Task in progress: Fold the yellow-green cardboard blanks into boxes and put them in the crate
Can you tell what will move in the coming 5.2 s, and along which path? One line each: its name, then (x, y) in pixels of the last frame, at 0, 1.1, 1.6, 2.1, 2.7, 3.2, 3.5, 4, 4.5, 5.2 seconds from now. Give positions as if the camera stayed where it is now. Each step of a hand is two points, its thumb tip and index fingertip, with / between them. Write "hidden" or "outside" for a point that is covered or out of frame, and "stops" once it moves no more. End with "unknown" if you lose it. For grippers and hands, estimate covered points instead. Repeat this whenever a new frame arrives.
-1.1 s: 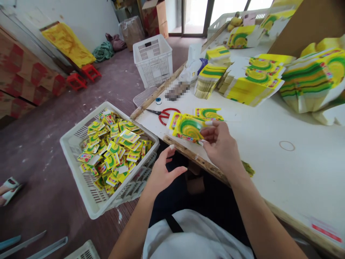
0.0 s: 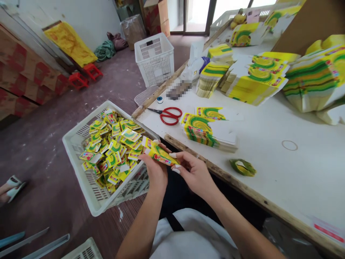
yellow-green cardboard box: (160, 154) (184, 155) (191, 162) (180, 162) (183, 162) (183, 161) (180, 158) (142, 135) stops
yellow-green cardboard box: (201, 124) (201, 124) (201, 124) (201, 124) (201, 124) (201, 124) (201, 124) (201, 124) (200, 125) (188, 135)
left hand: (138, 149)/(159, 148) (186, 168)/(182, 151) (196, 171)/(188, 147) unknown
right hand: (172, 167)/(168, 159) (191, 155)/(195, 134) (189, 150)/(187, 143) (184, 166)/(168, 150) (187, 172)/(179, 171) (183, 168)/(181, 163) (181, 165)/(177, 155) (210, 144)/(203, 134) (212, 142)/(207, 132) (205, 147)/(195, 146)

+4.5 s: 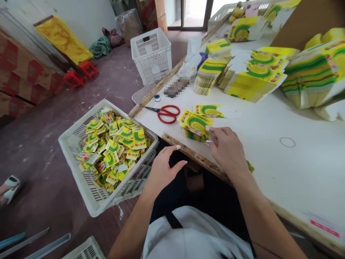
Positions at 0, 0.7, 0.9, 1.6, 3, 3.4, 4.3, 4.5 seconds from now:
yellow-green cardboard box: (197, 124) (184, 136) (154, 150) (151, 154) stops
left hand: (184, 161)/(180, 148) (197, 174)/(180, 138) (148, 149)/(162, 133) (143, 157)/(165, 141) (150, 156)/(164, 145) (147, 154)/(160, 142) (148, 150)/(161, 147) (150, 150)/(162, 145)
right hand: (211, 141)/(205, 130) (203, 147)/(193, 146) (174, 169)/(162, 170) (172, 172)/(166, 162) (173, 173)/(173, 163) (169, 178)/(169, 159) (167, 179)/(163, 160) (168, 179)/(164, 160)

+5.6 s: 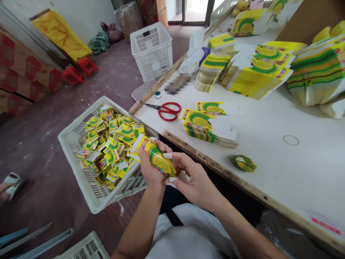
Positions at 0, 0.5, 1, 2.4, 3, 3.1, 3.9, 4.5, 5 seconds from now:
yellow-green cardboard box: (155, 156) (170, 150) (176, 149) (178, 149) (177, 150) (177, 150) (178, 149) (182, 148) (176, 153)
left hand: (135, 144)/(158, 145) (157, 157)/(170, 142) (168, 147)/(171, 145) (171, 148)/(176, 142) (171, 149)/(175, 142) (173, 149)/(176, 144) (173, 147)/(177, 143) (177, 153)/(181, 146) (175, 150)/(174, 148)
right hand: (168, 178)/(164, 159) (176, 162)/(175, 149) (183, 155)/(180, 150) (183, 154)/(182, 152) (182, 155)/(180, 153) (182, 155)/(180, 152) (182, 156)/(181, 153) (186, 156)/(184, 154) (182, 160)/(179, 163)

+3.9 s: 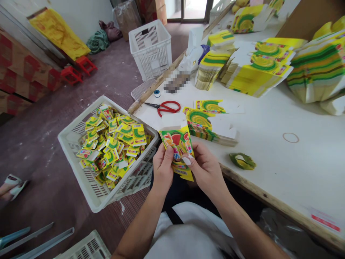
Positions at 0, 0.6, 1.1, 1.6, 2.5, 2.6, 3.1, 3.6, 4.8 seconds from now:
yellow-green cardboard box: (177, 147) (181, 146) (175, 151) (178, 159) (181, 160) (184, 154) (177, 157) (174, 153) hidden
yellow-green cardboard box: (201, 119) (201, 119) (201, 119) (201, 119) (201, 119) (201, 119) (201, 119) (201, 119) (152, 153)
left hand: (172, 146)/(176, 141) (176, 152)/(180, 144) (174, 148)/(173, 146) (188, 180)/(177, 140) unknown
right hand: (181, 154)/(181, 152) (185, 155)/(183, 152) (182, 158)/(178, 162) (187, 160)/(176, 162) (187, 159)/(175, 148) (192, 155)/(181, 143) (192, 161)/(179, 159) (183, 156)/(182, 137) (166, 173)/(166, 159)

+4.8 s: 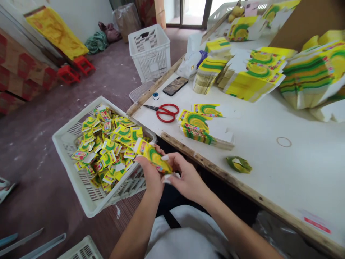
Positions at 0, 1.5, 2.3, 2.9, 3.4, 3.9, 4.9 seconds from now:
yellow-green cardboard box: (154, 157) (185, 164) (184, 163) (177, 165) (179, 160) (177, 159) (181, 160)
left hand: (133, 153)/(157, 151) (194, 175)/(182, 151) (192, 174)/(180, 153) unknown
right hand: (165, 176)/(165, 161) (181, 154)/(191, 138) (182, 152)/(194, 134) (180, 165)/(167, 157) (182, 164)/(170, 148) (175, 170)/(167, 150) (180, 168)/(172, 163)

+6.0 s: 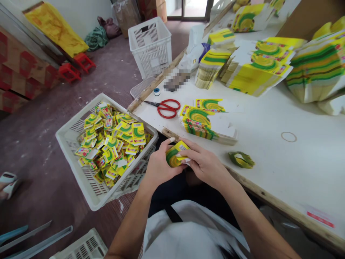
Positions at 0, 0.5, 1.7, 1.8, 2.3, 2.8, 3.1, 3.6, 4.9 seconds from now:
left hand: (182, 165)/(173, 140) (180, 165)/(175, 142) (187, 165)/(181, 142) (187, 165)/(181, 142) (187, 165)/(182, 142) (187, 166)/(182, 143) (187, 166)/(182, 144) (187, 166)/(182, 145) (191, 165)/(179, 144)
right hand: (188, 158)/(175, 157) (183, 160)/(172, 152) (186, 155)/(175, 141) (187, 156)/(175, 141) (188, 157)/(175, 142) (186, 157)/(174, 143) (186, 158)/(174, 143) (186, 158)/(173, 144) (184, 158)/(174, 147)

